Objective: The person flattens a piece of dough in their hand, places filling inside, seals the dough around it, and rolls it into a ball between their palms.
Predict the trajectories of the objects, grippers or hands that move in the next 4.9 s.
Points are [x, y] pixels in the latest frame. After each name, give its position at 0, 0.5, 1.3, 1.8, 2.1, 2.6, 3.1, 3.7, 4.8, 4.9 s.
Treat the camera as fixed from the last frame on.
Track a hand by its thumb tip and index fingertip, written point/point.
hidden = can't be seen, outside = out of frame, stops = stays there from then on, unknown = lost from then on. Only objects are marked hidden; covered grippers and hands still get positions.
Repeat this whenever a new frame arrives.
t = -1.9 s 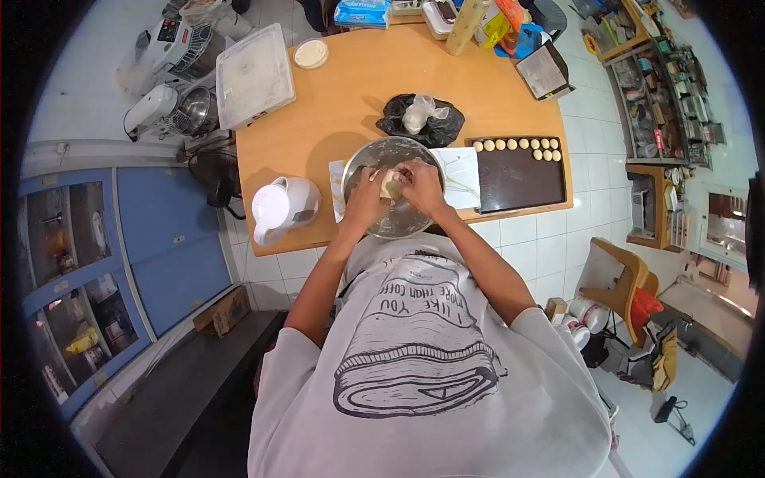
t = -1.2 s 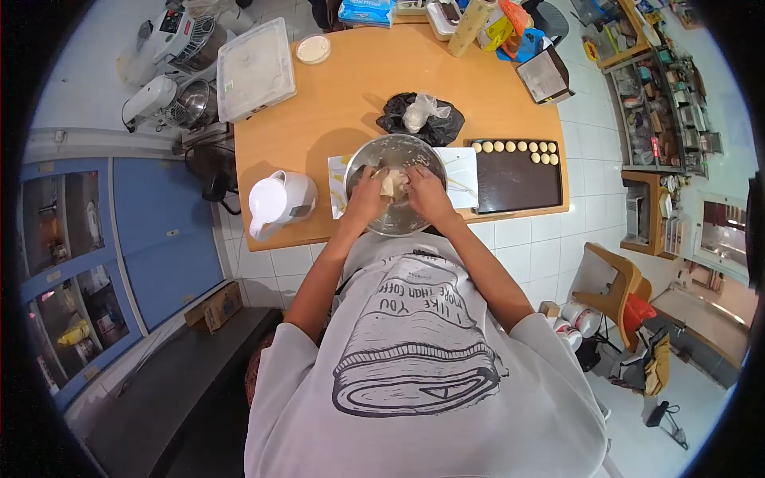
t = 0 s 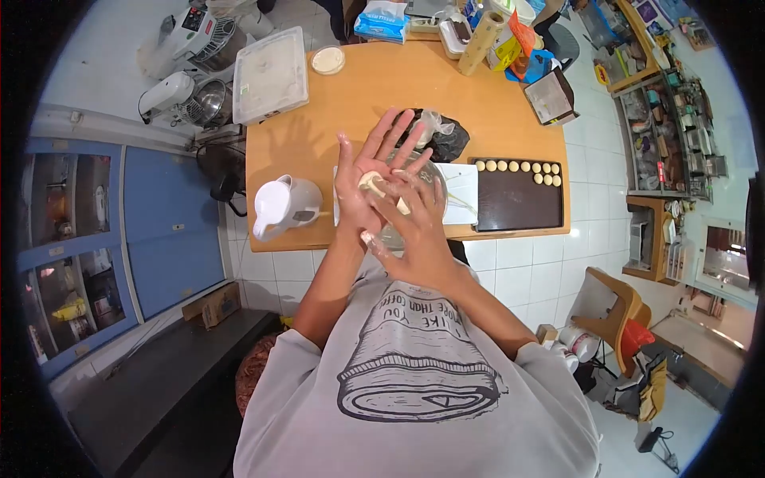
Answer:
small piece of pale dough: [371, 183] hidden hidden hidden [384, 180] [376, 185] [378, 179] [372, 173] [388, 188] [389, 187]
left hand: [333, 136]/[394, 109] [331, 141]/[397, 104] [347, 180]/[376, 91] [322, 185]/[355, 80] [316, 126]/[381, 87] [302, 151]/[381, 96] [294, 141]/[386, 84] [294, 137]/[372, 79] [315, 147]/[389, 109] [315, 148]/[387, 109]
right hand: [376, 230]/[371, 191] [363, 175]/[379, 103] [401, 162]/[413, 83] [387, 181]/[414, 74] [427, 132]/[438, 70] [389, 224]/[380, 182] [388, 213]/[387, 158] [362, 219]/[358, 178] [415, 183]/[414, 153] [412, 188]/[416, 151]

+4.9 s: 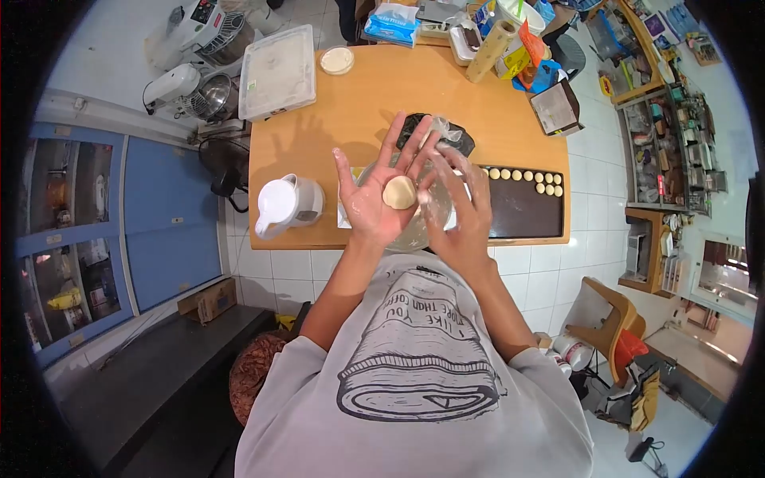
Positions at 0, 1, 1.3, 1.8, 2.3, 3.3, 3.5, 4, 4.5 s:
small piece of pale dough: [399, 192] [399, 194] [387, 185] [387, 188] [409, 185] [410, 188] [414, 195] [417, 192] [413, 188]
left hand: [327, 150]/[401, 115] [340, 154]/[410, 122] [323, 151]/[397, 113] [318, 142]/[391, 96] [402, 189]/[402, 173] [397, 189]/[403, 173] [403, 192]/[406, 176] [410, 192]/[413, 182] [409, 193]/[410, 177]
right hand: [424, 195]/[430, 159] [410, 202]/[413, 183] [395, 228]/[385, 199] [397, 202]/[403, 176] [417, 198]/[418, 175] [423, 204]/[424, 176] [425, 212]/[419, 179] [427, 202]/[427, 181] [420, 197]/[422, 181]

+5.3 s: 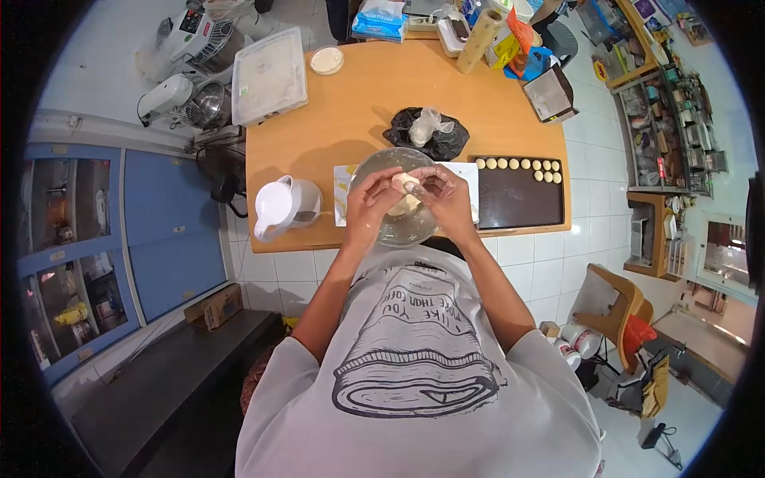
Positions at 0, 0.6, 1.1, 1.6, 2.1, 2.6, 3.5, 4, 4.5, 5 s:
small piece of pale dough: [405, 183] [405, 187] [395, 200] [395, 197] [396, 195] [389, 193] [408, 191] [424, 175] [426, 197] [424, 197]
left hand: [396, 186]/[396, 172] [373, 170]/[397, 168] [374, 157]/[414, 151] [379, 163]/[413, 141] [362, 144]/[420, 131] [348, 142]/[405, 124] [355, 147]/[415, 114] [422, 188]/[415, 170] [423, 201]/[419, 181] [419, 202]/[410, 184]
right hand: [409, 190]/[410, 175] [411, 194]/[413, 175] [416, 167]/[414, 133] [389, 174]/[380, 134] [412, 205]/[401, 177] [402, 213]/[396, 195] [408, 198]/[404, 182] [430, 188]/[426, 161] [428, 202]/[426, 185] [427, 203]/[423, 187]

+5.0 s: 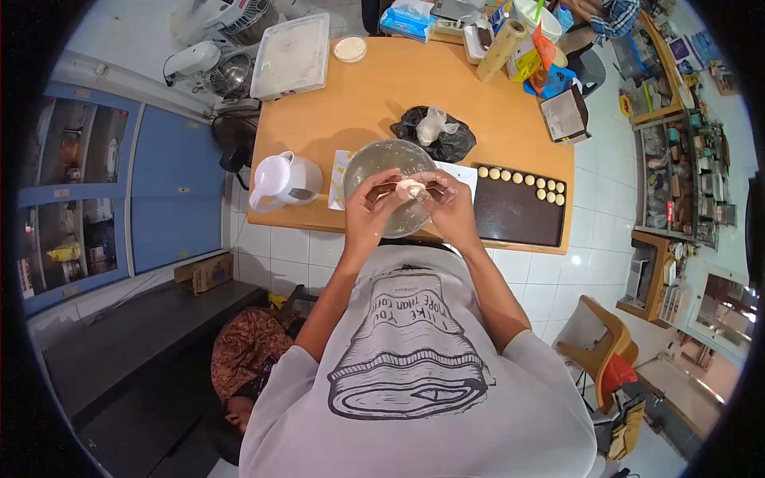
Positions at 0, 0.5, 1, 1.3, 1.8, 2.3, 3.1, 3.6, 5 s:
small piece of pale dough: [410, 188] [404, 186] [399, 184] [394, 171] [398, 174] [394, 173] stops
left hand: [403, 191]/[398, 173] [403, 199]/[399, 174] [396, 189]/[391, 168] [385, 176]/[381, 159] [391, 181]/[391, 165] [385, 172]/[390, 165] [389, 174]/[395, 165] [390, 179]/[395, 163] [384, 169]/[393, 162]
right hand: [413, 194]/[412, 178] [413, 191]/[411, 183] [404, 177]/[402, 169] [400, 188]/[397, 157] [405, 188]/[403, 163] [403, 187]/[398, 167] [403, 188]/[400, 167] [407, 185]/[405, 166] [403, 181]/[401, 162]

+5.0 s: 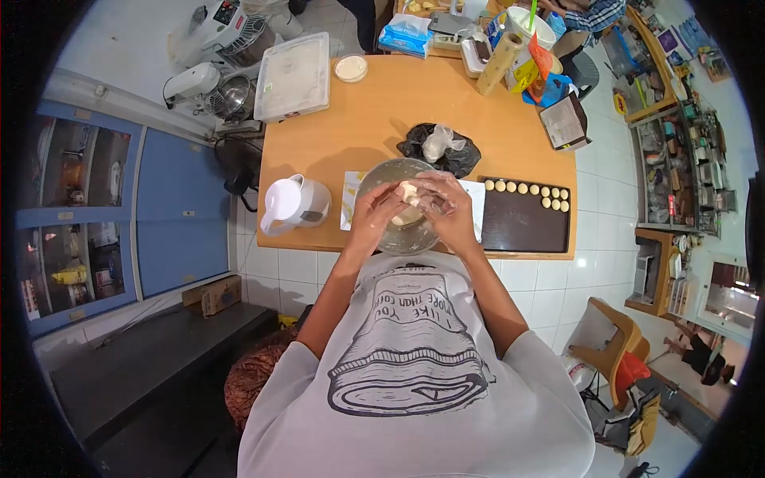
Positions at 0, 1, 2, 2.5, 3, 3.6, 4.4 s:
left hand: [399, 190]/[406, 183] [396, 190]/[405, 185] [398, 191]/[401, 180] [405, 195]/[406, 179] [401, 190]/[408, 186] [413, 193]/[414, 180] [420, 198]/[419, 184]
right hand: [418, 202]/[416, 183] [417, 201]/[416, 186] [418, 201]/[416, 184] [421, 201]/[418, 184] [423, 199]/[420, 187] [427, 198]/[426, 182] [433, 198]/[432, 185]

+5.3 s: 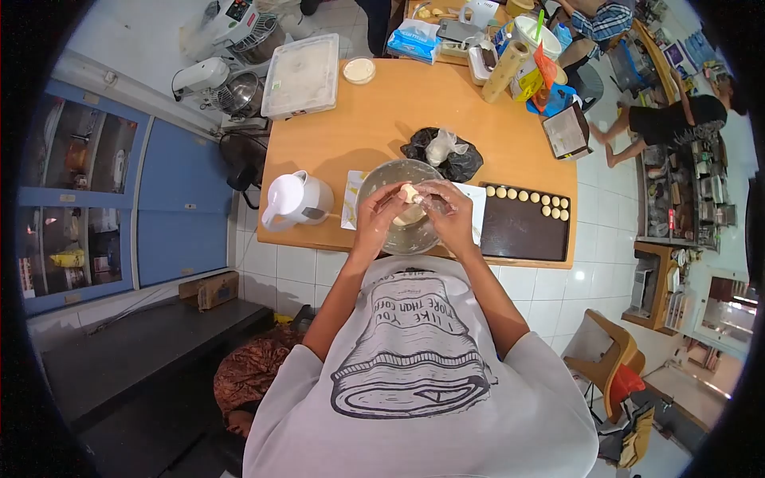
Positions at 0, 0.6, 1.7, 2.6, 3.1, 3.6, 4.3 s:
small piece of pale dough: [409, 192] [401, 189] [411, 189] [421, 190] [421, 191] [420, 198] [411, 208]
left hand: [402, 195]/[407, 184] [398, 195]/[403, 186] [408, 189]/[416, 182] [414, 194]/[420, 182] [411, 193]/[421, 182] [413, 204]/[418, 189] [406, 210]/[409, 200]
right hand: [420, 201]/[419, 186] [414, 202]/[413, 188] [434, 205]/[430, 181] [440, 199]/[434, 185] [443, 198]/[439, 183] [439, 201]/[438, 185] [428, 211]/[423, 197]

